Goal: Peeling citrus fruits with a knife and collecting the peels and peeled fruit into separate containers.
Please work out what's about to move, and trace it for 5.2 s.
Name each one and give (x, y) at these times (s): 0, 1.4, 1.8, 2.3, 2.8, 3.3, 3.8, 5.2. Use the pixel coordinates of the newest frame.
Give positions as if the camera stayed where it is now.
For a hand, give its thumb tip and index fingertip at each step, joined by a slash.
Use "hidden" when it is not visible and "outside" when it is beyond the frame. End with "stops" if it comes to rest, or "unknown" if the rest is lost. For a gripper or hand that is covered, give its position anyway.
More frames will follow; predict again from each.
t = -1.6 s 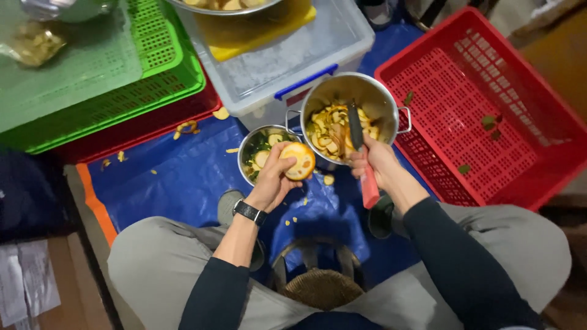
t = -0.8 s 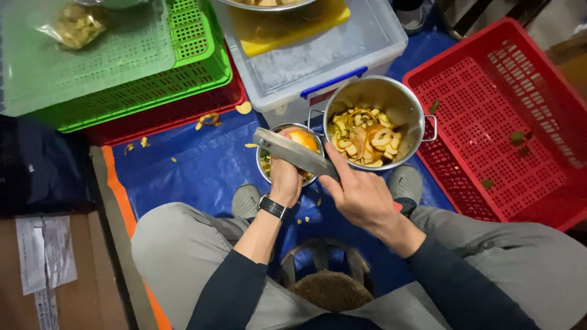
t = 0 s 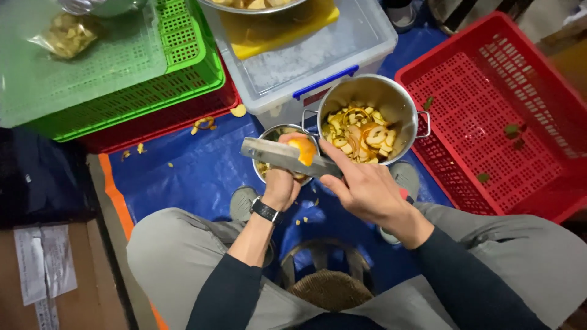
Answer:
red-handled kitchen knife: (316, 165) (321, 171) (318, 170) (322, 171) (318, 172) (319, 173) (330, 165) (320, 171)
orange citrus fruit: (299, 154) (297, 161) (297, 160) (293, 163) (296, 163) (295, 165) (310, 175) (295, 148)
left hand: (281, 141)/(297, 137) (283, 136)/(299, 138) (282, 140)/(298, 141) (283, 142)/(296, 145) (283, 142)/(297, 143) (288, 145)/(300, 148) (326, 167)/(325, 163) (278, 130)/(294, 133)
right hand: (325, 179)/(320, 142) (327, 181)/(317, 146) (322, 180)/(311, 147) (323, 176)/(309, 144) (323, 183)/(312, 148) (324, 185)/(312, 149) (340, 176)/(327, 150) (329, 180)/(326, 149)

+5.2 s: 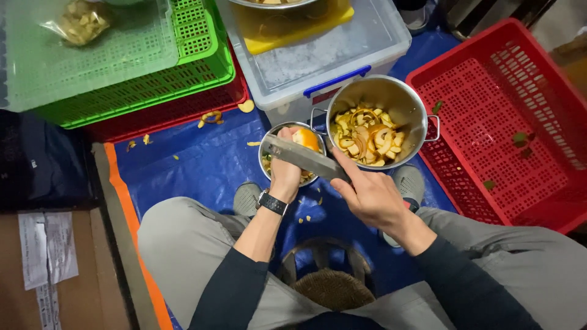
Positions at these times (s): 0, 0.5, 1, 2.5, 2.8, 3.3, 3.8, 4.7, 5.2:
red-handled kitchen knife: (327, 169) (333, 168) (330, 164) (334, 169) (329, 166) (329, 167) (330, 167) (377, 164) (351, 148)
orange citrus fruit: (303, 145) (305, 148) (316, 164) (305, 153) (308, 159) (308, 160) (309, 164) (320, 174) (319, 157)
left hand: (287, 126)/(302, 129) (291, 132)/(309, 135) (304, 143)/(325, 139) (298, 138)/(317, 136) (297, 140)/(314, 140) (291, 138)/(312, 140) (308, 144)/(319, 146) (304, 150)/(323, 155) (305, 141)/(313, 130)
right hand: (336, 178)/(334, 147) (342, 178)/(338, 144) (338, 175)/(327, 140) (344, 181)/(335, 146) (333, 177)/(325, 139) (333, 179)/(325, 148) (336, 179)/(326, 138) (382, 144)/(371, 165) (338, 163)/(336, 151)

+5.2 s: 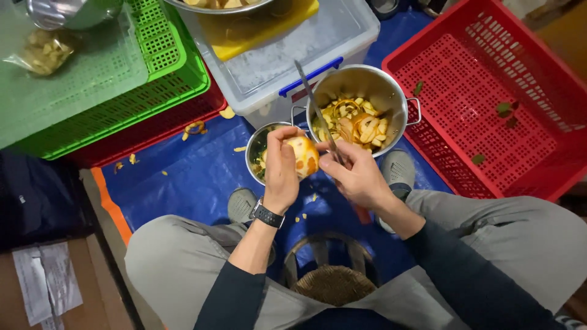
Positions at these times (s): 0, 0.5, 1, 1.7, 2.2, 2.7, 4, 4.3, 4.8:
red-handled kitchen knife: (331, 144) (308, 172) (306, 168) (309, 165) (309, 163) (316, 170) (363, 172) (357, 153) (326, 138)
orange citrus fruit: (300, 157) (288, 148) (290, 149) (285, 151) (297, 166) (288, 155) (324, 172) (302, 162) (307, 155)
left hand: (283, 143)/(292, 130) (260, 137)/(281, 131) (265, 139)/(283, 134) (261, 141)/(279, 132) (272, 149)/(295, 140) (270, 143)/(290, 138) (308, 151)/(326, 152) (285, 145)/(306, 151) (292, 147)/(302, 131)
right hand: (320, 160)/(317, 148) (315, 183)/(313, 150) (312, 179)/(312, 142) (318, 178)/(310, 138) (314, 174)/(301, 137) (323, 181)/(311, 144) (351, 140)/(342, 126) (360, 134)/(350, 154) (318, 159)/(322, 137)

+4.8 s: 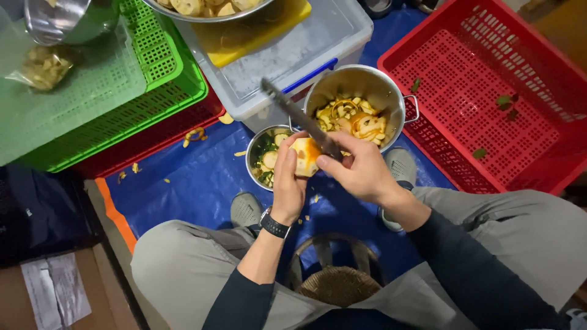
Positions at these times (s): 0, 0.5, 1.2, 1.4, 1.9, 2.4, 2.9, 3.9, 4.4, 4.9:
red-handled kitchen knife: (322, 139) (312, 175) (301, 163) (301, 161) (304, 171) (299, 162) (308, 166) (356, 173) (298, 178) (301, 167)
orange citrus fruit: (305, 157) (290, 153) (292, 160) (292, 157) (292, 164) (294, 166) (289, 164) (297, 162) (278, 158) (281, 162)
left hand: (289, 150)/(298, 133) (269, 141)/(290, 136) (264, 151)/(283, 139) (267, 149)/(286, 136) (273, 146)/(293, 141) (275, 153)/(286, 138) (260, 152)/(283, 142) (277, 146)/(299, 148) (258, 153)/(270, 152) (260, 150)/(278, 144)
right hand: (316, 161)/(318, 139) (321, 184)/(316, 149) (315, 178)/(306, 141) (311, 176)/(301, 141) (317, 183)/(307, 148) (311, 177)/(301, 145) (315, 180)/(306, 145) (342, 141)/(346, 154) (303, 186)/(304, 160) (307, 178)/(305, 151)

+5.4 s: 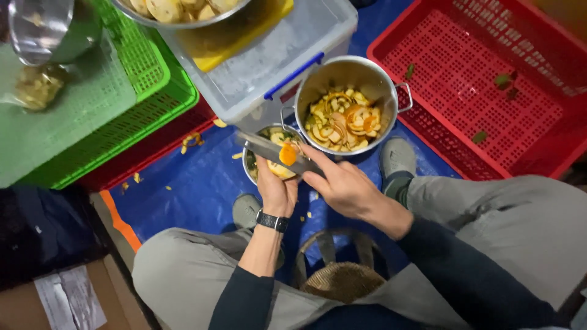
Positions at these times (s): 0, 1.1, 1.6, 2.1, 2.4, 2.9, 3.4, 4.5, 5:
red-handled kitchen knife: (301, 163) (280, 184) (279, 193) (280, 167) (266, 196) (260, 177) (286, 155) (264, 159) (248, 181)
orange citrus fruit: (283, 164) (260, 180) (259, 184) (261, 186) (251, 174) (254, 179) (255, 177) (247, 170) (252, 170)
left hand: (259, 153)/(276, 142) (234, 161)/(262, 158) (245, 169)/(265, 168) (244, 169)/(267, 169) (231, 172)/(242, 161) (247, 180)/(249, 168) (234, 172)/(248, 166) (229, 165)/(232, 163) (233, 172)/(235, 168)
right hand: (306, 174)/(299, 147) (288, 187)/(285, 160) (284, 200)/(274, 171) (288, 175)/(278, 155) (276, 204)/(268, 174) (264, 187)/(258, 161) (286, 156)/(280, 146) (265, 170)/(265, 145) (252, 191)/(250, 158)

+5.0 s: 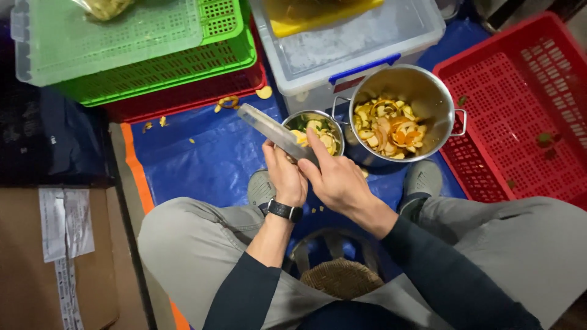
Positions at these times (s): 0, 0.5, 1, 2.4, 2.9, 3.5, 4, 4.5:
red-handled kitchen knife: (300, 153) (306, 146) (302, 148) (324, 136) (304, 163) (303, 148) (303, 160) (301, 149)
left hand: (276, 141)/(278, 138) (279, 140)/(284, 133) (266, 137)/(273, 131) (276, 129)/(294, 138) (274, 130)/(295, 128) (279, 140)/(285, 132) stops
right hand: (303, 163)/(307, 132) (308, 153)/(304, 127) (313, 157)/(310, 127) (329, 142)/(325, 130) (307, 173)/(311, 140) (308, 160)/(302, 131) (307, 169)/(303, 139) (307, 158)/(300, 132)

